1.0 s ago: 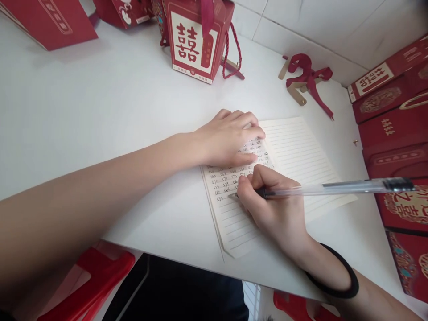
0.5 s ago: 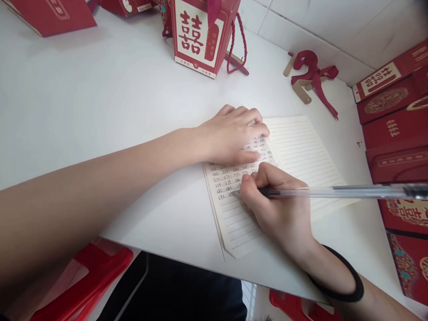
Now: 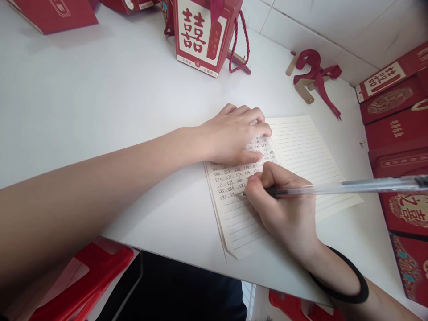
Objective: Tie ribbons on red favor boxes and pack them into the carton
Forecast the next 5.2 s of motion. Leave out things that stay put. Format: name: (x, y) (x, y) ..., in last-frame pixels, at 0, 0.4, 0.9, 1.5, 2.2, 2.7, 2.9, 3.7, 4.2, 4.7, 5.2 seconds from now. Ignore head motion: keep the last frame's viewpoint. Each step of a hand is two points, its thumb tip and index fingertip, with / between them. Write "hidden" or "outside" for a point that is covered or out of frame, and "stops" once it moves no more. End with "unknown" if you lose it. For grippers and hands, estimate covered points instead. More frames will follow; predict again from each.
clear pen with black grip: (334, 188) (339, 188) (335, 192) (333, 191) (410, 161) (355, 146) (353, 150) (361, 163) hidden hidden hidden
red favor box with ribbon bow: (56, 13) (56, 13) (56, 13) (56, 13) (56, 13) (56, 13) (56, 13) outside hidden hidden (125, 204)
left hand: (259, 157)/(268, 141) (258, 157)/(267, 142) (261, 158)/(268, 143) (259, 157)/(269, 143) (259, 159)/(265, 142) (244, 131)/(251, 127) (138, 4)/outside (0, 7)/outside unknown
right hand: (252, 177)/(273, 201) (260, 173)/(279, 200) (254, 179)/(272, 202) (247, 180)/(265, 202) (335, 134)/(348, 168) (311, 126)/(308, 157) (315, 130)/(311, 160) (326, 135)/(296, 152) unknown

